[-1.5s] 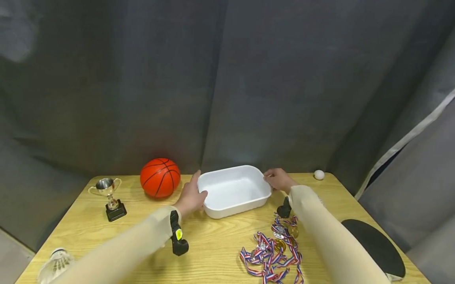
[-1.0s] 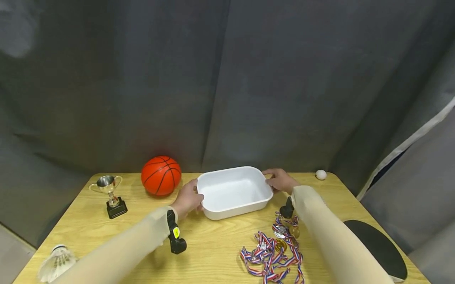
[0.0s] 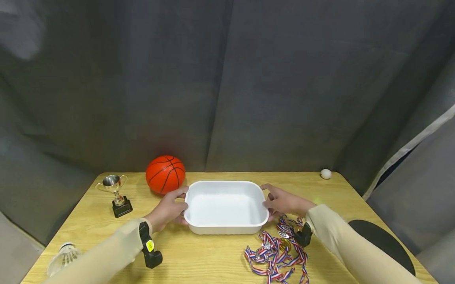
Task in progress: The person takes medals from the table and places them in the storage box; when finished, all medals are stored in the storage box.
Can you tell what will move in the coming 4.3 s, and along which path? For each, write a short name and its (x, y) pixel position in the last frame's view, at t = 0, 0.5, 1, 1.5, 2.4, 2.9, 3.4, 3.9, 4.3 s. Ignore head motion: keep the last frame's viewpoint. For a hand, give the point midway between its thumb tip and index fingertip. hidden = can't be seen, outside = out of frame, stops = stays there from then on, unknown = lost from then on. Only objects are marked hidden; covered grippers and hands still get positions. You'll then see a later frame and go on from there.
bronze medal with striped ribbon: (299, 232) (299, 232) (299, 232) (299, 230) (301, 217) (301, 202) (305, 185) (306, 166) (305, 137)
right hand: (265, 195) (267, 195) (297, 212) (303, 227) (304, 213) (304, 197) (309, 181) (310, 164) (309, 138)

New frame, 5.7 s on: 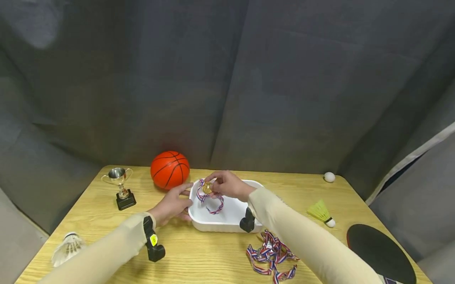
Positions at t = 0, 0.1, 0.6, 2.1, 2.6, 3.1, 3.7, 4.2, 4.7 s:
bronze medal with striped ribbon: (208, 188) (207, 193) (202, 207) stops
right hand: (216, 184) (214, 190) (213, 204) (240, 176) (287, 191) (289, 220) (288, 224) (290, 225) (292, 223)

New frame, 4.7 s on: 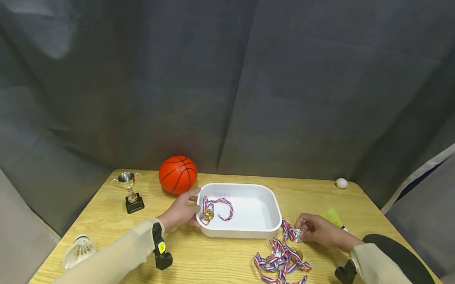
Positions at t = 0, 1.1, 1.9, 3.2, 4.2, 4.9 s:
silver medal with striped ribbon: (299, 234) (304, 210) (308, 156) (226, 183) (221, 210) (222, 211)
right hand: (302, 230) (310, 207) (315, 155) (235, 181) (229, 208) (230, 210)

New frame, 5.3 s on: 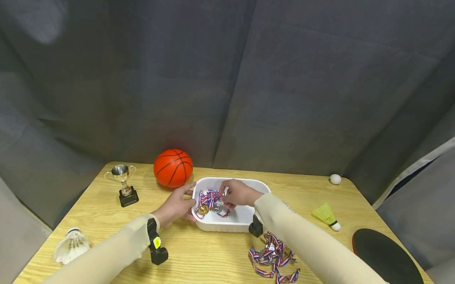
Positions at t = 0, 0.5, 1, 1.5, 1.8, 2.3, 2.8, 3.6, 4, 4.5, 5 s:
gold medal with striped ribbon: (290, 249) (290, 249) (290, 249) (291, 248) (290, 248) (290, 249) (292, 247) (307, 227) (314, 209) (324, 183) (300, 151)
right hand: (229, 198) (260, 184) (294, 220) (294, 243) (296, 245) (295, 246) (297, 244) (310, 223) (319, 205) (329, 180) (306, 152)

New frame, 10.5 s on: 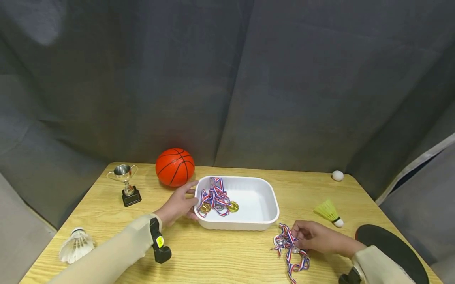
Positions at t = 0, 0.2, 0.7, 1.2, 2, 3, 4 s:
silver medal with striped ribbon: (296, 248) (299, 247) (303, 243) (308, 234) (314, 214) (312, 212) (287, 166)
silver medal with striped ribbon: (279, 242) (283, 242) (285, 240) (286, 240) (288, 231) stops
right hand: (298, 238) (303, 237) (306, 233) (310, 226) (319, 209) (323, 209) (297, 166)

